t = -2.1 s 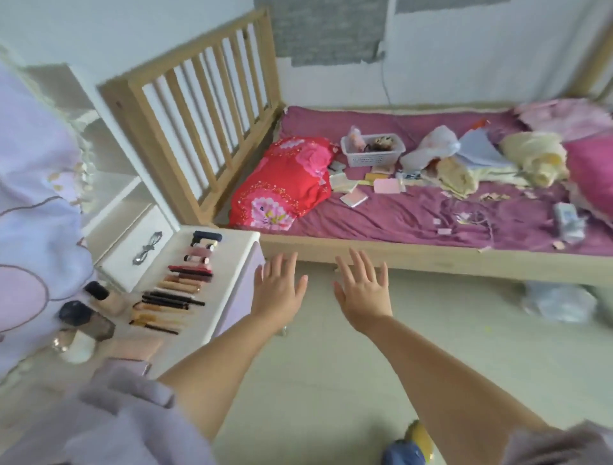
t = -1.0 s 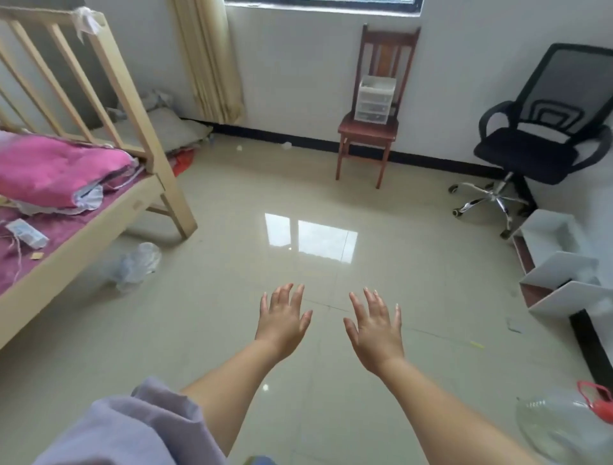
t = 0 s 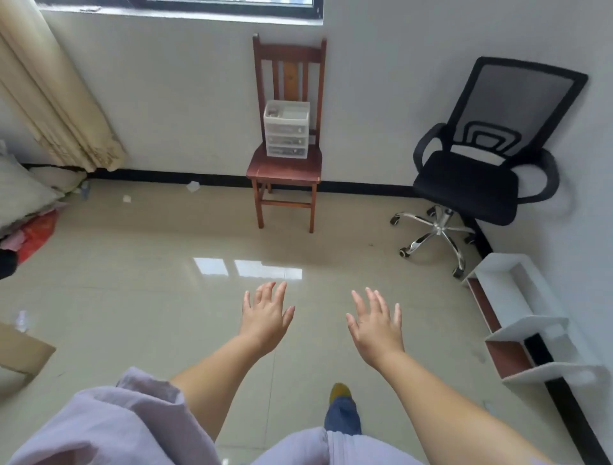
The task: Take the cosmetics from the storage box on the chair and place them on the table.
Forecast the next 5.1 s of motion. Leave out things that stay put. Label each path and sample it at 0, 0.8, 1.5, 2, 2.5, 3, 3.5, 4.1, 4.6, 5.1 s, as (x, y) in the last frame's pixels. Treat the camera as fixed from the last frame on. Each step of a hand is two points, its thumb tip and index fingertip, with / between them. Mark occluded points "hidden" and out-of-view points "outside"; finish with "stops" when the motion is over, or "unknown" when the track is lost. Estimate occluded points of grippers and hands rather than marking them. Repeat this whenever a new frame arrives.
round white eyeshadow pot: hidden (274, 116) (274, 116) (270, 113) (265, 111) (206, 134) (172, 232) (138, 358) outside hidden
pink square blush compact: hidden (273, 111) (273, 111) (272, 107) (271, 102) (218, 120) (171, 197) (104, 324) outside outside
left hand: (290, 301)/(280, 278) (274, 153)/(268, 145) (275, 110)/(272, 110) (277, 119)/(272, 118) (266, 111)/(262, 108) (210, 135)/(197, 131) (181, 228)/(156, 234) (146, 347)/(123, 375) outside unknown
right hand: (350, 312)/(355, 289) (309, 158)/(312, 151) (288, 106)/(288, 106) (271, 114)/(273, 114) (270, 101)/(272, 101) (219, 120)/(214, 117) (176, 196)/(159, 197) (106, 317)/(84, 338) outside outside

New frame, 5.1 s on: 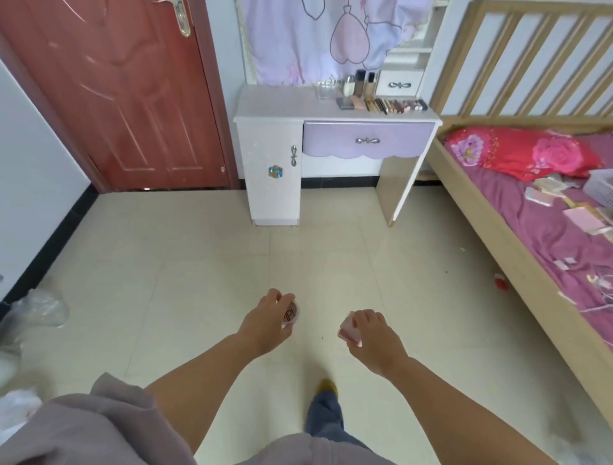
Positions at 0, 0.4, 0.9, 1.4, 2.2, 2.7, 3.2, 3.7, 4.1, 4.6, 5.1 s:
round white eyeshadow pot: (290, 313) (281, 216) (269, 134) (308, 103) (318, 100) (318, 100) (318, 100) (318, 100) (318, 100) hidden hidden
pink square blush compact: (349, 332) (327, 217) (305, 143) (326, 108) (328, 101) (329, 102) (329, 102) (329, 102) (329, 102) hidden hidden
left hand: (291, 320)/(292, 294) (283, 222)/(280, 207) (270, 139)/(269, 130) (310, 105)/(307, 99) (311, 109)/(305, 104) (309, 107)/(304, 109) (314, 88)/(313, 90) (337, 98)/(342, 102) (348, 147)/(358, 152) (316, 257)/(329, 270) (330, 447)/outside
right hand: (348, 336)/(353, 316) (327, 221)/(330, 210) (305, 146)/(310, 141) (325, 110)/(330, 107) (328, 102)/(332, 103) (327, 117)/(327, 113) (336, 89)/(338, 93) (346, 110)/(352, 115) (340, 164)/(348, 172) (289, 276)/(294, 293) outside

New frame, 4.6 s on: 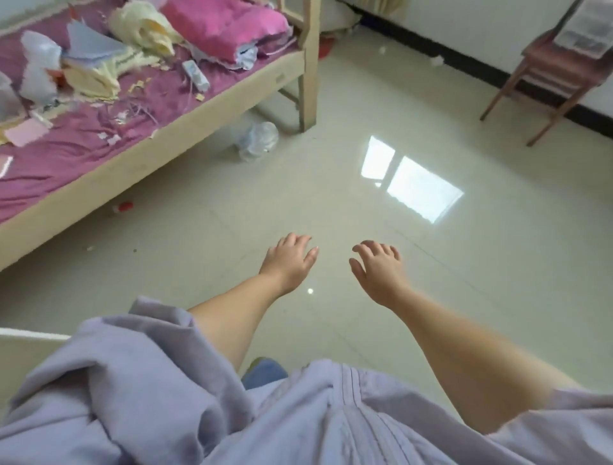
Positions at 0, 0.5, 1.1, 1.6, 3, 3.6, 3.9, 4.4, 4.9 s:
clear plastic middle drawer: hidden hidden (607, 7) (607, 7) (602, 12) (602, 14) (600, 14) outside outside
left hand: (313, 247)/(308, 236) (411, 162)/(404, 159) (529, 95)/(521, 96) (561, 54)/(554, 54) outside outside outside (586, 22)/(587, 16) outside/(588, 7)
right hand: (351, 258)/(354, 250) (451, 183)/(452, 182) (559, 116)/(558, 120) (589, 69)/(589, 72) (602, 16)/(596, 20) (593, 24)/(593, 25) (589, 29)/(588, 27) (603, 29)/(601, 24) (608, 3)/(598, 15)

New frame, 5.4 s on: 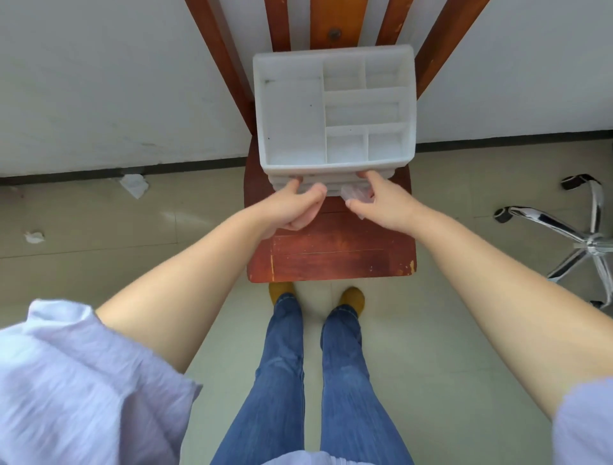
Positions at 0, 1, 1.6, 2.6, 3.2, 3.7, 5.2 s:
rounded pink makeup case: (306, 213) outside outside outside outside outside hidden
clear-lidded pink square compact: (355, 195) outside outside outside outside outside outside
left hand: (327, 188)/(310, 179) outside outside outside outside outside outside
right hand: (345, 200)/(357, 173) outside/(285, 447) outside outside outside outside outside

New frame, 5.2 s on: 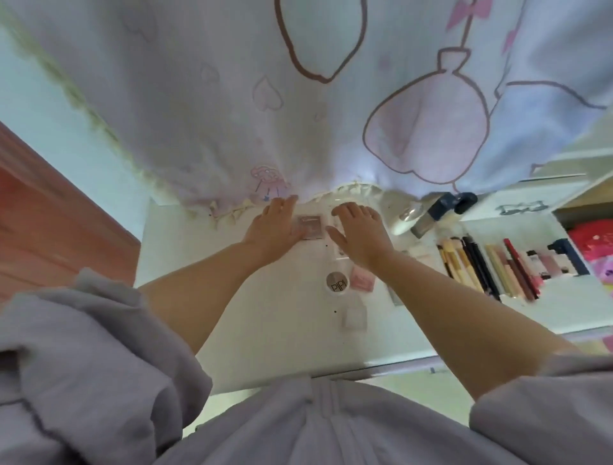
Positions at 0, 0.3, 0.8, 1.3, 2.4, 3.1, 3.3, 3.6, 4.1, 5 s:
left hand: (303, 225)/(294, 195) (351, 288)/(354, 248) outside unknown
right hand: (329, 226)/(333, 211) (392, 321)/(407, 294) outside unknown

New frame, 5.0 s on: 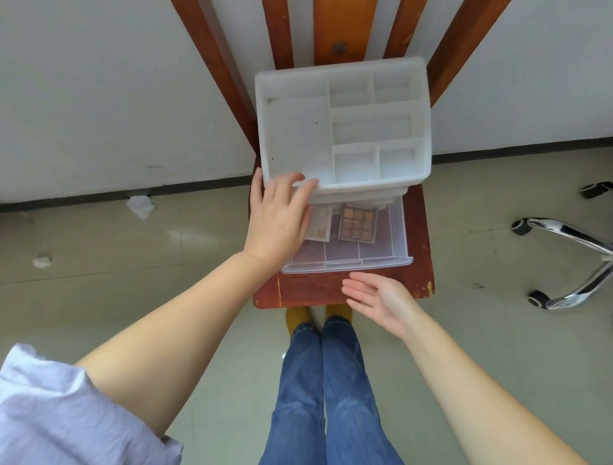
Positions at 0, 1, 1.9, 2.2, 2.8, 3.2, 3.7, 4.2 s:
white eyeshadow palette: (319, 222) (322, 295) (287, 276) (213, 411) outside outside outside hidden
brown nine-pan eyeshadow palette: (357, 224) (364, 298) (342, 263) (250, 389) outside outside outside hidden
left hand: (302, 204)/(307, 186) (328, 306)/(321, 283) (290, 296)/(270, 244) (226, 429)/(185, 390) outside outside outside unknown
right hand: (361, 279)/(348, 274) (365, 315)/(359, 285) (342, 282)/(342, 234) (276, 392)/(249, 354) outside outside outside unknown

